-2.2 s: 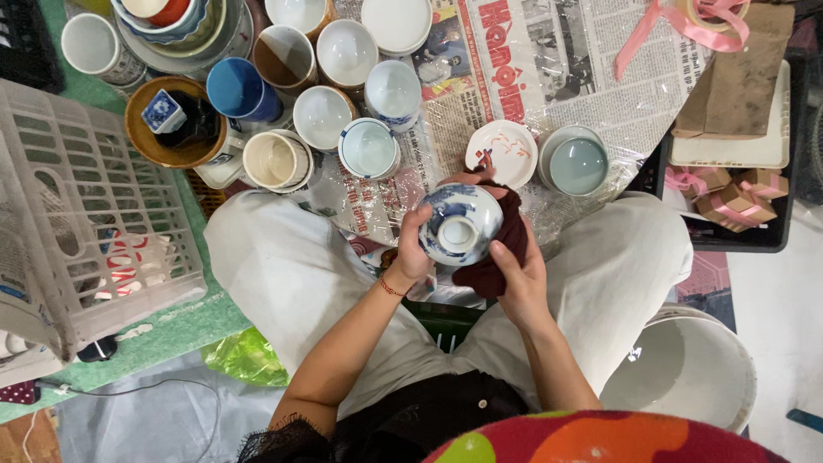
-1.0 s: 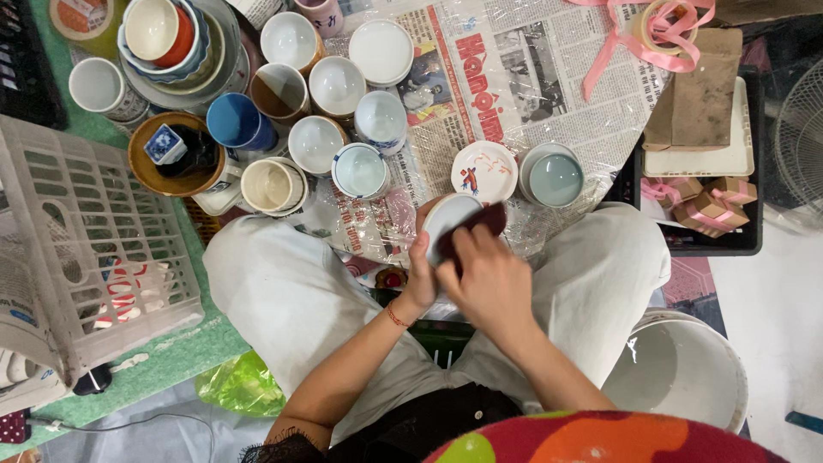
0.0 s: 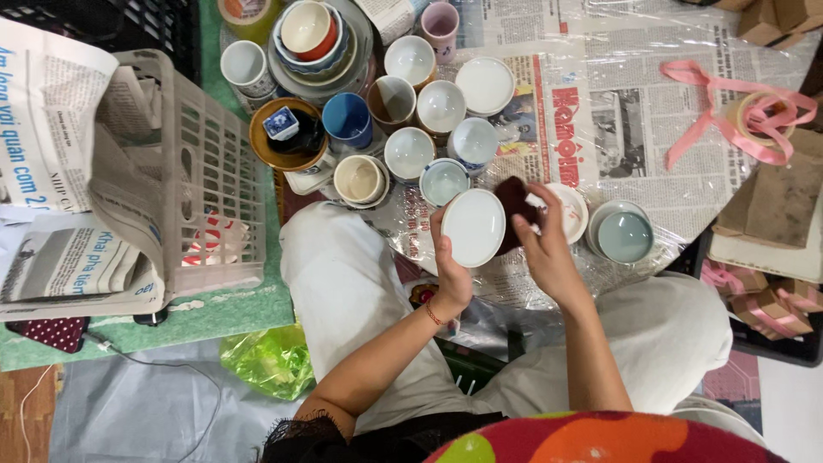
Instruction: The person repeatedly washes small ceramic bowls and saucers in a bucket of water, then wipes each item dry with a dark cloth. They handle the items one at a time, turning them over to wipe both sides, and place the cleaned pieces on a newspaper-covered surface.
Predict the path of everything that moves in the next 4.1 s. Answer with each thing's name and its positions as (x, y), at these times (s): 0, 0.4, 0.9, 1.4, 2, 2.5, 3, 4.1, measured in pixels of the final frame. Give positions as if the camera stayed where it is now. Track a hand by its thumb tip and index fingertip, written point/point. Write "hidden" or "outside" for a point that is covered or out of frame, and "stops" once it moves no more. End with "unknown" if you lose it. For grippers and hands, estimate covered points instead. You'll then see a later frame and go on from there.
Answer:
blue-and-white shallow bowl: (473, 228) (498, 230) (497, 91) (476, 82) (471, 74) (471, 74) (471, 74) hidden
dark maroon cloth: (513, 206) (466, 198) stops
white saucer with red and blue motif: (563, 211) (563, 211) (563, 211) (563, 211) (548, 200) (557, 206) (617, 222) (674, 424)
left hand: (441, 233)/(458, 201) (454, 215)/(490, 205) (499, 189)/(503, 159) (514, 207)/(510, 175) (515, 214)/(509, 186) (508, 210)/(507, 190) (529, 221)/(532, 194) (665, 397)/(656, 409)
right hand: (519, 218)/(530, 187) (523, 220)/(527, 212) (516, 99)/(527, 96) (488, 90)/(506, 92) (542, 197)/(561, 178) (550, 193)/(560, 191) (572, 214)/(583, 201) (627, 411)/(612, 409)

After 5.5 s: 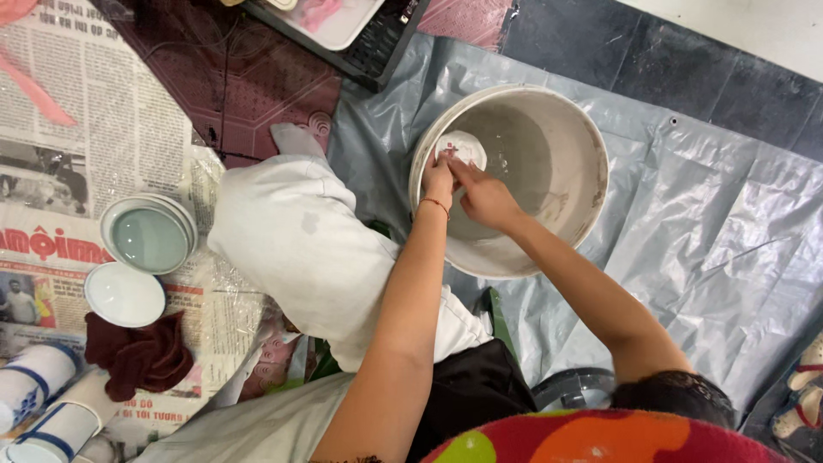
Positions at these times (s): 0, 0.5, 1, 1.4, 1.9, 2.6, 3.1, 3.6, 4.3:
white saucer with red and blue motif: (460, 152) (447, 165) (472, 161) (474, 162) (461, 159) (442, 159) (448, 169) (476, 161) (515, 196)
left hand: (442, 152)/(438, 142) (432, 151)/(430, 154) (452, 130)/(470, 141) (453, 134)/(472, 149) (438, 138)/(441, 138) (419, 147)/(425, 144) (425, 147)/(421, 155) (441, 150)/(438, 134) (483, 225)/(482, 199)
right hand: (468, 199)/(452, 163) (451, 192)/(446, 172) (448, 220)/(452, 165) (458, 203)/(451, 160) (462, 177)/(468, 170) (441, 169)/(453, 155) (458, 146)/(456, 155) (469, 157)/(483, 162) (514, 200)/(541, 200)

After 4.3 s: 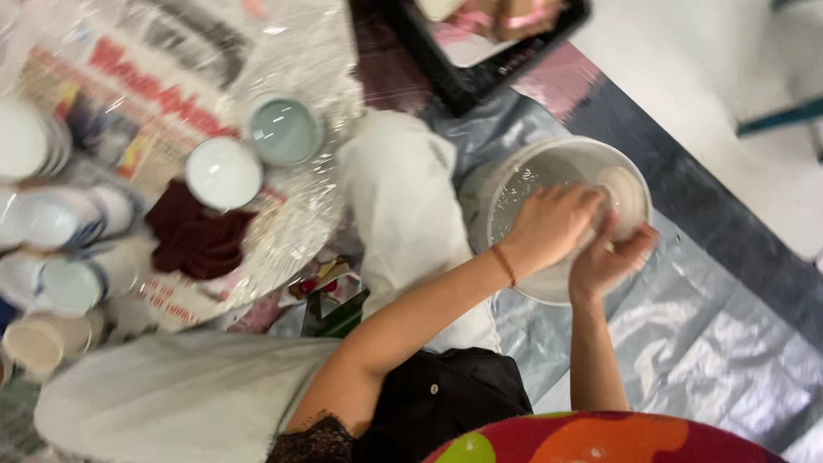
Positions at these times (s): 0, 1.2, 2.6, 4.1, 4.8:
dark maroon cloth: (197, 234) (197, 234) (286, 263) (270, 284) (299, 265)
white saucer with red and blue motif: (617, 206) (166, 304) (182, 255) (178, 295) (225, 283)
left hand: (584, 219)/(594, 197) (156, 320)/(126, 313) (248, 277)/(230, 246) (162, 307)/(169, 269) (218, 287)/(215, 261)
right hand: (613, 209)/(630, 220) (167, 272)/(177, 274) (173, 219)/(184, 220) (217, 270)/(202, 249) (182, 293)/(198, 282)

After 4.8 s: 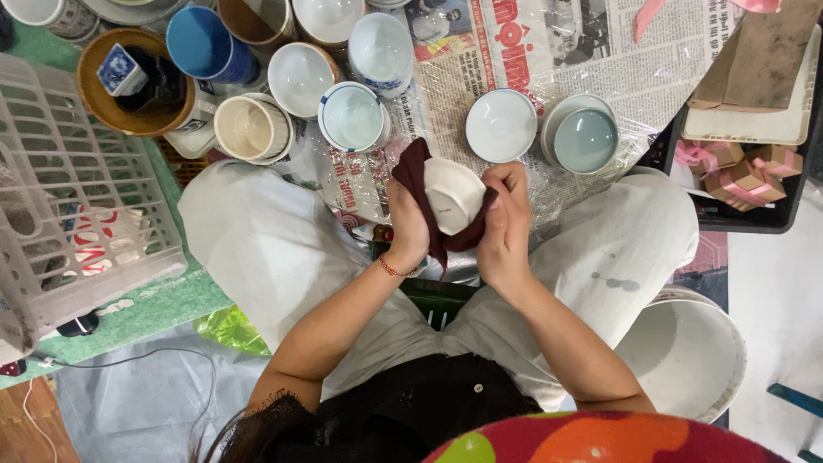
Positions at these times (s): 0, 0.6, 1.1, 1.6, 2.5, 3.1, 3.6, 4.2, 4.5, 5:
dark maroon cloth: (431, 212) (449, 194) (415, 195) (443, 193) (423, 185) (411, 203) (424, 194) (423, 203) (409, 193) (414, 202)
white saucer with red and blue motif: (453, 195) (442, 194) (432, 193) hidden hidden (433, 204) (438, 210) (428, 208) (423, 207) (423, 200)
left hand: (406, 180)/(416, 158) (449, 188)/(454, 194) (398, 171)/(406, 154) (447, 187)/(450, 192) (435, 188)/(436, 183) (406, 181)/(412, 159) (413, 175)/(426, 166) (411, 191)/(415, 188) (400, 173)/(413, 163) (404, 185)/(414, 170)
right hand: (499, 198)/(482, 190) (470, 200)/(467, 216) (459, 196)/(455, 192) (459, 196)/(471, 213) (447, 193)/(459, 211) (459, 200)/(458, 212) (454, 189)/(465, 202) (436, 220)/(447, 232) (439, 192)/(454, 206) (442, 214)/(442, 216)

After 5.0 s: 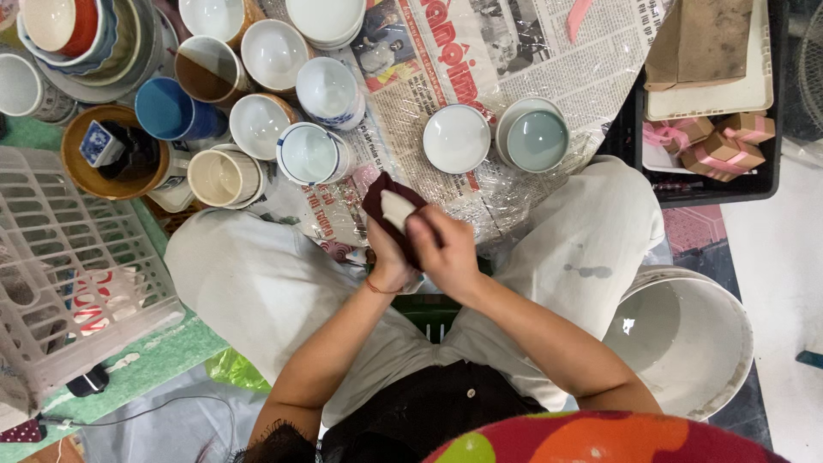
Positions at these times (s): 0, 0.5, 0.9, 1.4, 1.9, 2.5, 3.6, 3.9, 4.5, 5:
dark maroon cloth: (390, 215) (431, 215) (434, 208) (462, 201) (426, 179) (445, 183) (402, 197) (389, 197) (382, 177) (382, 177)
white saucer with red and blue motif: (399, 211) (473, 164) (484, 161) (432, 186) (392, 155) (419, 171) (403, 186) (385, 197) (419, 204) (428, 72)
left hand: (381, 199)/(389, 184) (431, 215)/(441, 208) (395, 185)/(396, 159) (391, 189)/(412, 175) (369, 183)/(383, 174) (385, 188)/(401, 174) (389, 198)/(408, 152) (396, 209)/(394, 158) (379, 197)/(412, 149) (452, 209)/(437, 156)
right hand: (414, 223)/(416, 225) (540, 157)/(505, 138) (559, 161)/(535, 134) (477, 155)/(473, 165) (395, 223)/(405, 198) (435, 190)/(459, 153) (401, 251)/(417, 204) (418, 228)/(418, 212) (451, 180)/(456, 183) (463, 68)/(468, 82)

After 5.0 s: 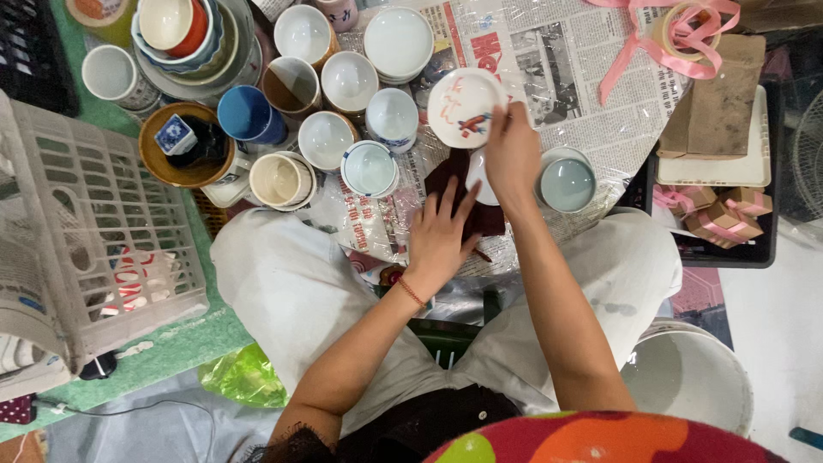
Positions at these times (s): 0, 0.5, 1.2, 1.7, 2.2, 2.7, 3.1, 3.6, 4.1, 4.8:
dark maroon cloth: (460, 195) (467, 218) (452, 201) (457, 204) (441, 176) stops
white saucer with red and blue motif: (465, 108) (453, 109) (451, 92) stops
blue-and-white shallow bowl: (484, 177) (484, 177) (508, 188) (529, 202) (703, 327) (741, 428) (677, 378) (665, 350) (675, 353) (666, 352)
left hand: (475, 234)/(468, 183) (461, 242)/(446, 188) (454, 241)/(448, 192) (475, 230)/(464, 184) (591, 325)/(598, 267) (706, 407)/(697, 397) (625, 354)/(616, 341) (597, 313)/(585, 311) stops
right hand: (501, 108)/(503, 121) (475, 111)/(491, 108) (468, 207)/(495, 155) (484, 200)/(483, 157) (647, 308)/(621, 249) (709, 425)/(689, 419) (639, 369)/(626, 366) (595, 335)/(608, 328) (607, 338)/(634, 339) (604, 333)/(624, 339)

